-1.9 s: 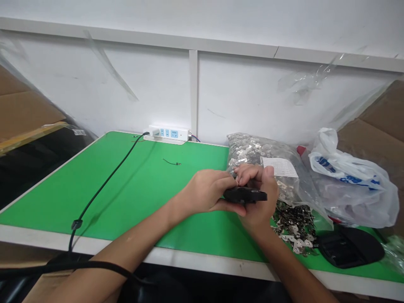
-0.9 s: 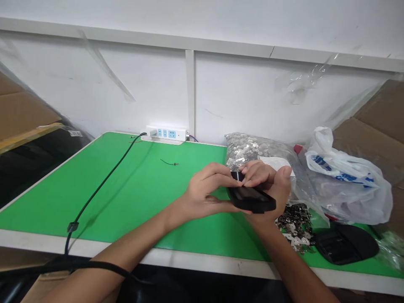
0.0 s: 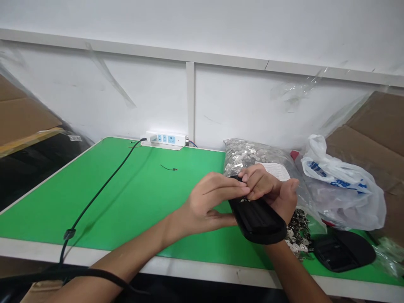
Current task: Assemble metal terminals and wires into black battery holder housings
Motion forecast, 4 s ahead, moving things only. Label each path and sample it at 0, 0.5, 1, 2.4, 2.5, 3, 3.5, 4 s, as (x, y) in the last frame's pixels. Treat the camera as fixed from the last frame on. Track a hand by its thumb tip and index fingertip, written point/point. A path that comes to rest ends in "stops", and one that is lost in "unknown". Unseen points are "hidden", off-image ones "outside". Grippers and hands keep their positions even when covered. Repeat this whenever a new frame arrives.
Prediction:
black battery holder housing: (256, 214) (258, 211) (247, 190) (237, 182) (235, 175) (229, 165) (235, 174) (246, 211)
left hand: (249, 222)/(248, 196) (253, 224)/(247, 201) (251, 215)/(238, 190) (248, 196)/(235, 186) (243, 182)/(229, 183) (230, 171)/(228, 176) (234, 182)/(219, 160) (236, 203)/(247, 194)
right hand: (300, 176)/(252, 206) (297, 170)/(253, 203) (282, 166)/(250, 190) (266, 147)/(242, 162) (266, 149)/(243, 157) (238, 157)/(230, 160) (241, 156)/(219, 174) (246, 160)/(230, 170)

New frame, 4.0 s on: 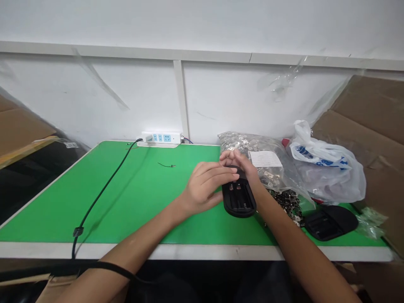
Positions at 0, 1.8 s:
black battery holder housing: (238, 194) (244, 178)
left hand: (229, 187)/(238, 179) (235, 184)/(236, 165)
right hand: (235, 148)/(223, 159) (226, 150)/(218, 163)

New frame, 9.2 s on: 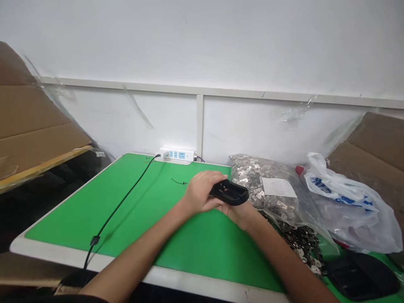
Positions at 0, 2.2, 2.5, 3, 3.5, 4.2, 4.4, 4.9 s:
black battery holder housing: (229, 192) (245, 189) (243, 189) (243, 190) (237, 182) (248, 190) (249, 190) (247, 193)
left hand: (226, 205)/(230, 178) (239, 192)/(239, 190) (238, 192)/(238, 191) (238, 193)/(238, 191) (231, 185)/(230, 185) (243, 191)/(242, 188) (242, 190)/(242, 190) (241, 193)/(241, 192)
right hand: (218, 186)/(213, 185) (243, 186)/(232, 181) (244, 187)/(234, 183) (245, 187)/(234, 183) (241, 179)/(235, 175) (272, 180)/(250, 182) (273, 181)/(252, 182) (271, 185)/(249, 186)

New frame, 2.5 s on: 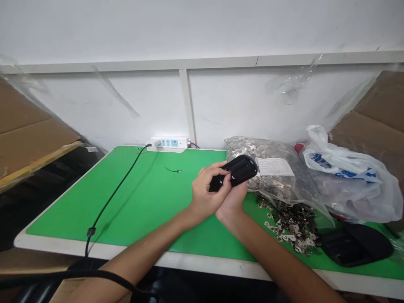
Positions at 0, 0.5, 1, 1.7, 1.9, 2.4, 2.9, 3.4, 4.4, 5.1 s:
black battery holder housing: (235, 173) (235, 174) (227, 166) (239, 173) (240, 173) (237, 176) (236, 175) (238, 190) (238, 191) (232, 187)
left hand: (229, 176)/(228, 174) (229, 176)/(229, 175) (221, 169)/(220, 169) (234, 174)/(232, 171) (232, 174)/(232, 173) (231, 176)/(231, 175) (231, 180)/(227, 167) (227, 193)/(237, 172) (233, 199)/(237, 173) (235, 183)/(232, 181)
right hand: (237, 170)/(226, 167) (238, 170)/(227, 167) (231, 162)/(225, 159) (264, 160)/(240, 164) (265, 161)/(242, 164) (262, 165)/(238, 169) (259, 161)/(226, 168) (247, 204)/(241, 168) (245, 198)/(240, 169) (246, 155)/(238, 153)

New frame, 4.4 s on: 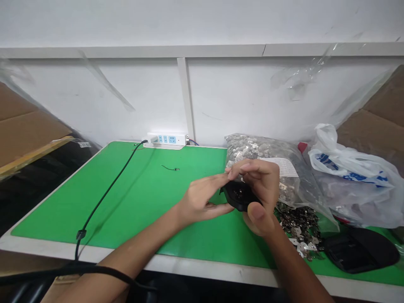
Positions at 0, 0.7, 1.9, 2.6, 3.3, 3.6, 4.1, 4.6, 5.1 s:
black battery holder housing: (241, 195) (233, 188) (209, 164) (210, 164) (210, 164) (212, 164) (211, 166) stops
left hand: (233, 203)/(239, 175) (236, 185)/(232, 182) (201, 159)/(216, 154) (204, 161)/(218, 155) (211, 163)/(216, 152) (216, 164)/(213, 153) (207, 162)/(215, 156) (205, 164)/(213, 163) (205, 160)/(216, 161)
right hand: (250, 206)/(244, 171) (249, 155)/(239, 152) (211, 170)/(212, 167) (213, 171)/(213, 172) (215, 170)/(213, 171) (216, 172)/(215, 172) (216, 172)/(216, 169) (215, 174)/(211, 174) (216, 173)/(214, 173)

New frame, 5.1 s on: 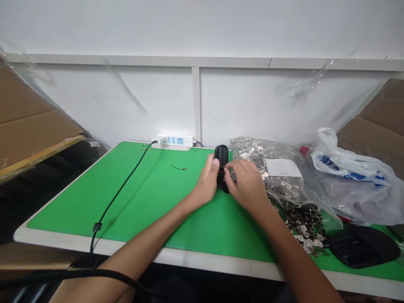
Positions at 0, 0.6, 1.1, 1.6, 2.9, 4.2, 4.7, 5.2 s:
black battery holder housing: (222, 166) (223, 163) (219, 167) (220, 167) (220, 179) (214, 182) (218, 183) (218, 184)
left hand: (217, 158)/(225, 160) (221, 166)/(225, 157) (215, 178)/(220, 161) (212, 172)/(219, 159) (222, 214)/(224, 160) (207, 220)/(222, 166) (215, 219)/(226, 169) (212, 222)/(225, 171)
right hand: (226, 170)/(224, 171) (226, 170)/(226, 172) (220, 171)/(222, 179) (218, 174)/(218, 178) (218, 179)/(218, 182) (214, 185)/(215, 187) (216, 185)/(216, 184) (218, 182)/(221, 189)

